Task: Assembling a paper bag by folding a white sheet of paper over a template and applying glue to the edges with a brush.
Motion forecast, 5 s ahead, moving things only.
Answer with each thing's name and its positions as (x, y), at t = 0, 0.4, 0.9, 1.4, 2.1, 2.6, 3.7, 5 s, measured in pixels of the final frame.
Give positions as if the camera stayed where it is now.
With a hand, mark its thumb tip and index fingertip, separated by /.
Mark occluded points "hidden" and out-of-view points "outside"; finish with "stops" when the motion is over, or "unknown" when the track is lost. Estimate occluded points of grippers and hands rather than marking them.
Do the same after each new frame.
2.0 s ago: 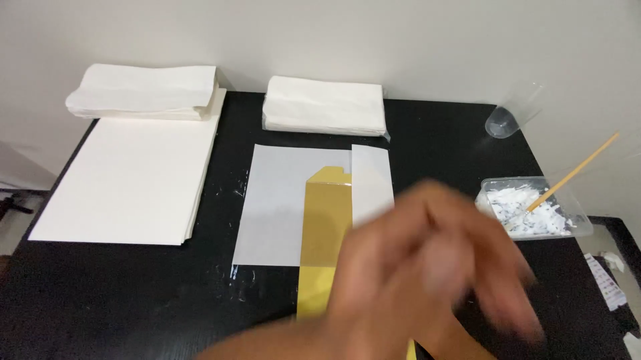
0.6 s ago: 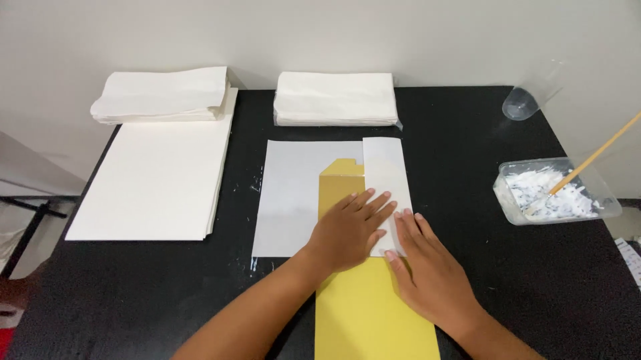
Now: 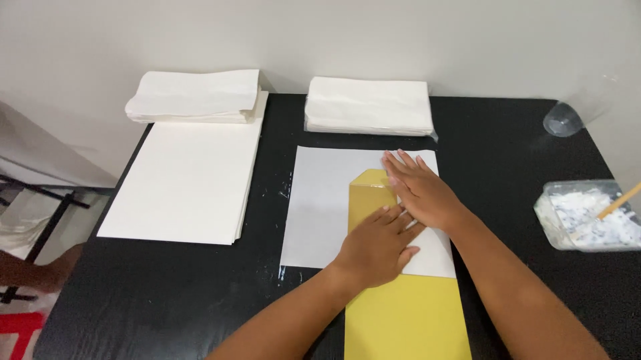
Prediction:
white paper sheet: (361, 208) (361, 208) (369, 207) (370, 207) (371, 205) (385, 209) (404, 212) (407, 210)
left hand: (417, 249)/(421, 225) (317, 163)/(295, 146) (305, 164)/(287, 145) (310, 162)/(305, 145) (320, 154)/(309, 151) (340, 181)/(335, 208) (402, 182)/(391, 199) (411, 247)/(402, 205)
right hand: (392, 178)/(382, 159) (388, 175)/(381, 160) (391, 174)/(381, 160) (389, 177)/(380, 159) (392, 177)/(382, 158) (392, 179)/(382, 160) (402, 198)/(384, 162) (414, 169)/(400, 152)

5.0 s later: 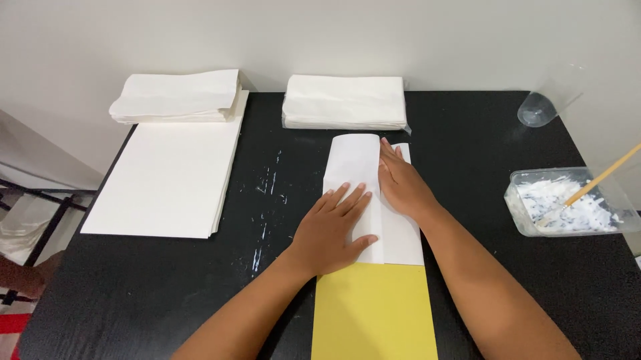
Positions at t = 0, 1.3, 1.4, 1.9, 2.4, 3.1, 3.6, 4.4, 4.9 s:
left hand: (375, 236)/(369, 196) (363, 216)/(360, 179) (363, 208)/(360, 175) (358, 214)/(367, 202) (354, 223)/(355, 212) (286, 157)/(297, 158) (287, 174)/(278, 160) (389, 244)/(376, 199) (395, 231)/(379, 188)
right hand: (381, 161)/(370, 145) (371, 172)/(378, 142) (368, 171)/(376, 141) (370, 171)/(378, 142) (370, 172)/(379, 142) (368, 171)/(376, 141) (370, 171)/(379, 143) (384, 161)/(382, 139) (372, 162)/(369, 144)

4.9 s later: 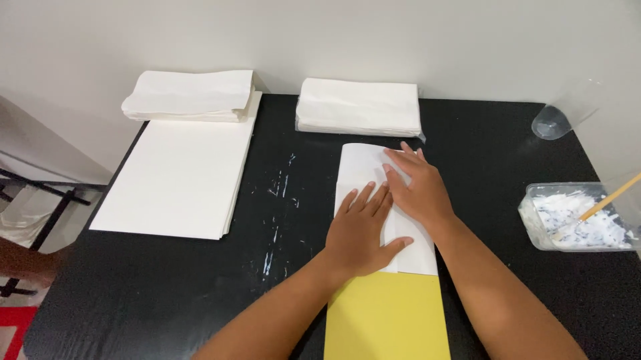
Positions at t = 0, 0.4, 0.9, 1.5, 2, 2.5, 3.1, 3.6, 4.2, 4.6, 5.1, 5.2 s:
left hand: (410, 240)/(393, 195) (403, 243)/(389, 201) (403, 236)/(388, 198) (390, 214)/(383, 179) (395, 180)/(395, 161) (392, 178)/(381, 151) (391, 174)/(379, 148) (392, 177)/(381, 149) (376, 155)/(381, 136) (376, 194)/(377, 170) (401, 178)/(400, 157) (400, 170)/(395, 146)
right hand: (387, 168)/(384, 151) (337, 183)/(334, 167) (350, 157)/(345, 134) (398, 195)/(398, 172) (401, 195)/(399, 174) (399, 194)/(399, 174) (374, 247)/(376, 212) (375, 244)/(373, 213) (373, 244)/(372, 218) (376, 247)/(374, 221) stops

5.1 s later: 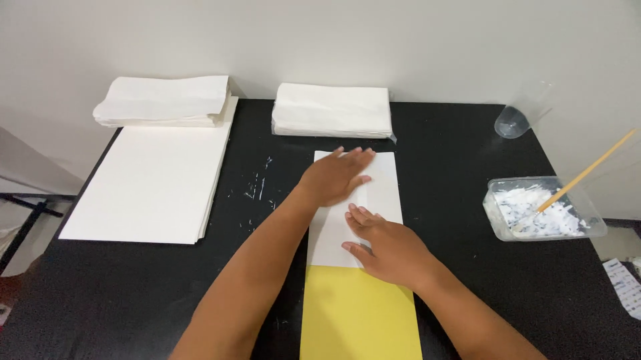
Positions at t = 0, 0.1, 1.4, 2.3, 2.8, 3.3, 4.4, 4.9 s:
white paper sheet: (357, 207) (356, 206) (360, 210) (363, 208) (361, 207) (365, 209) (329, 208) (329, 208)
wooden-handled glue brush: (581, 176) (581, 176) (581, 176) outside outside outside outside outside
left hand: (371, 176)/(372, 157) (371, 168)/(367, 147) (353, 273)/(355, 232) (358, 257)/(340, 204) (294, 234)/(322, 186) (336, 250)/(330, 192) (308, 239)/(313, 214) (326, 252)/(323, 226)
right hand: (347, 243)/(346, 217) (348, 244)/(346, 216) (506, 154)/(483, 157) outside (628, 166)/(619, 168) (629, 168)/(616, 165) (636, 167)/(640, 175) (637, 167)/(640, 175)

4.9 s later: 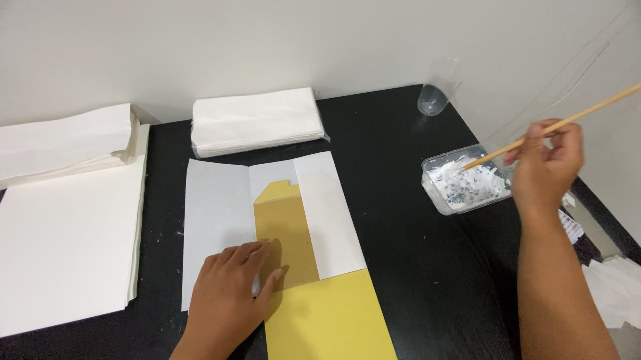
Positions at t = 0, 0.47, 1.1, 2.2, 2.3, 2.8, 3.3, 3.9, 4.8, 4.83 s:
wooden-handled glue brush: (549, 129) (552, 142) (547, 133) (553, 142) (555, 142) (549, 133) (554, 139) (555, 132) (571, 133) (567, 135)
right hand: (536, 124)/(540, 131) (577, 123)/(565, 141) (533, 130)/(534, 135) (572, 127)/(568, 132) (573, 129)/(565, 137) (537, 133)/(538, 132) (562, 125)/(557, 129) (544, 126)/(541, 129) (566, 128)/(564, 129) (565, 129)/(562, 132)

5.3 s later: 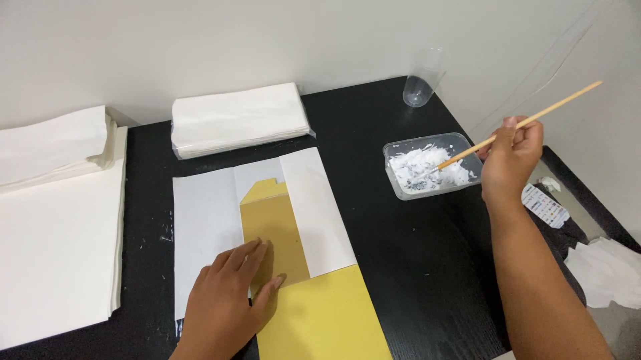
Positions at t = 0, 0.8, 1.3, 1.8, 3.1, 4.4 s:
wooden-handled glue brush: (513, 128) (512, 136) (446, 131) (209, 150) (189, 195) (199, 185)
left hand: (278, 281)/(265, 244) (277, 279)/(265, 239) (309, 299)/(287, 257) (313, 296)/(274, 249) (314, 296)/(271, 246) (314, 296)/(269, 246)
right hand: (512, 119)/(509, 127) (543, 117)/(525, 131) (484, 101)/(474, 109) (193, 156)/(204, 150) (173, 209)/(182, 201) (183, 200)/(191, 193)

